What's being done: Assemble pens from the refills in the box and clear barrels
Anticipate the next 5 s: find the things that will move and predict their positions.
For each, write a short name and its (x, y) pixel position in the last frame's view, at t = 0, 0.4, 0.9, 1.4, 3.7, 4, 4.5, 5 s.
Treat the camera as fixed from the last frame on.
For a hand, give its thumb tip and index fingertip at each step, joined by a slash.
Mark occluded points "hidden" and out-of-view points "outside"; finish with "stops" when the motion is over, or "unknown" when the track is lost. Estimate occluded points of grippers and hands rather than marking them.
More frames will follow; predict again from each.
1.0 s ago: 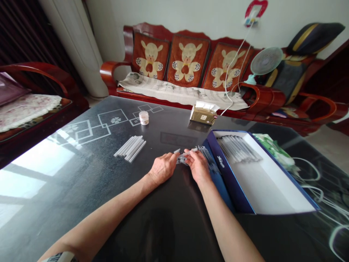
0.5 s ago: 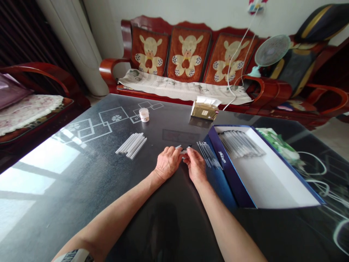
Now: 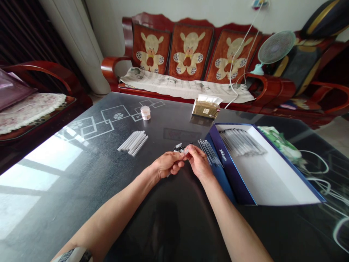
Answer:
translucent white pen barrel: (183, 155) (182, 155) (170, 161) (145, 150) (140, 151) stops
translucent white pen barrel: hidden hidden hidden hidden (232, 130) (182, 151) (167, 154) (166, 152)
left hand: (187, 153)/(185, 161) (185, 154)/(184, 156) (176, 156)/(177, 162) (150, 146)/(147, 146) (159, 148)/(161, 148) (181, 150)/(180, 144) (182, 154)/(182, 151) (182, 154)/(180, 153)
right hand: (190, 147)/(187, 151) (189, 146)/(188, 143) (205, 136)/(201, 138) (198, 153)/(199, 150) (232, 124)/(231, 123) (185, 144)/(190, 136) (184, 150)/(185, 153) (185, 152)/(184, 153)

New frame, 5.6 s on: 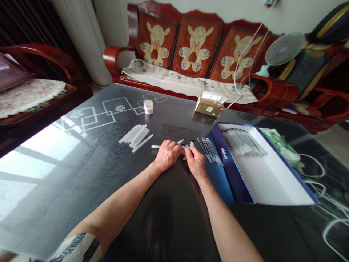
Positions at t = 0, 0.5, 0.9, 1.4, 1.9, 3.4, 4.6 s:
translucent white pen barrel: (167, 148) (167, 147) (167, 146) (167, 146) (166, 146) (160, 145) (162, 145)
left hand: (183, 150)/(181, 148) (183, 150)/(181, 149) (183, 150)/(182, 149) (183, 150)/(181, 149) (182, 149)/(181, 148) (176, 143)/(175, 143) (179, 146)/(180, 145)

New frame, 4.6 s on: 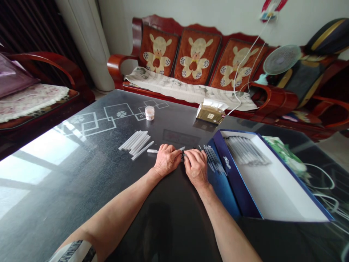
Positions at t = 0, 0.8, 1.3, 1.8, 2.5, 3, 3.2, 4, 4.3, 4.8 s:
translucent white pen barrel: (163, 152) (163, 152) (174, 154) (195, 154) (176, 153) (177, 155) (179, 156) (184, 155) (182, 156) (183, 159)
left hand: (181, 154)/(182, 152) (180, 154)/(180, 150) (189, 163)/(193, 157) (186, 166)/(196, 161) (183, 155)/(185, 150) (186, 155)/(182, 155) (186, 155)/(183, 156) (187, 156)/(186, 155) (185, 156)/(184, 157) (190, 157)/(186, 158)
right hand: (187, 156)/(185, 152) (202, 155)/(202, 154) (208, 153)/(205, 148) (211, 146)/(203, 147) (191, 154)/(189, 148) (190, 151)/(189, 152) (192, 151)/(190, 150) (197, 149)/(192, 146) (193, 151)/(193, 151) (195, 150)/(192, 148)

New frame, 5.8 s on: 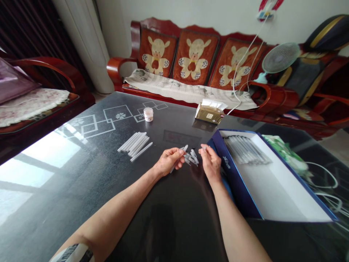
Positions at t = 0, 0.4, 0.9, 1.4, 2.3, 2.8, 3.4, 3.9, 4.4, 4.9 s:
translucent white pen barrel: (179, 158) (177, 154) (136, 137) hidden hidden hidden hidden hidden hidden hidden
translucent white pen barrel: hidden hidden hidden hidden hidden hidden (207, 147) (173, 145) (173, 149) (171, 146)
left hand: (185, 150)/(185, 155) (183, 148)/(183, 152) (143, 131)/(144, 131) (147, 141)/(137, 130) (150, 143)/(147, 129) (169, 153)/(170, 149) (183, 149)/(182, 146) (189, 145)/(189, 143) (187, 151)/(188, 147) (185, 150)/(185, 149)
right hand: (203, 149)/(202, 145) (193, 154)/(191, 150) (191, 155)/(189, 152) (191, 155)/(190, 153) (232, 138)/(226, 135) (231, 151)/(230, 152) (208, 146)/(205, 148) (201, 150)/(198, 148) (193, 151)/(191, 151) (191, 150)/(189, 151)

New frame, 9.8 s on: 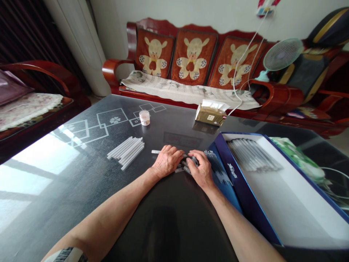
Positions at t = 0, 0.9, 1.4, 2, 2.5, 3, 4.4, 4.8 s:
translucent white pen barrel: (168, 154) (163, 152) (163, 152) (168, 151) (186, 152) (196, 155) (185, 158) (185, 159)
left hand: (183, 157)/(183, 153) (183, 157)/(181, 154) (180, 157)/(183, 151) (181, 157)/(186, 154) (182, 162)/(189, 157) (183, 163)/(190, 160) (189, 158)/(186, 160) (190, 159)/(186, 160)
right hand: (189, 159)/(189, 156) (191, 160)/(191, 151) (196, 161)/(192, 160) (208, 160)/(207, 161) (205, 153)/(203, 149) (213, 147)/(210, 148) (195, 153)/(193, 152) (197, 152)/(194, 148)

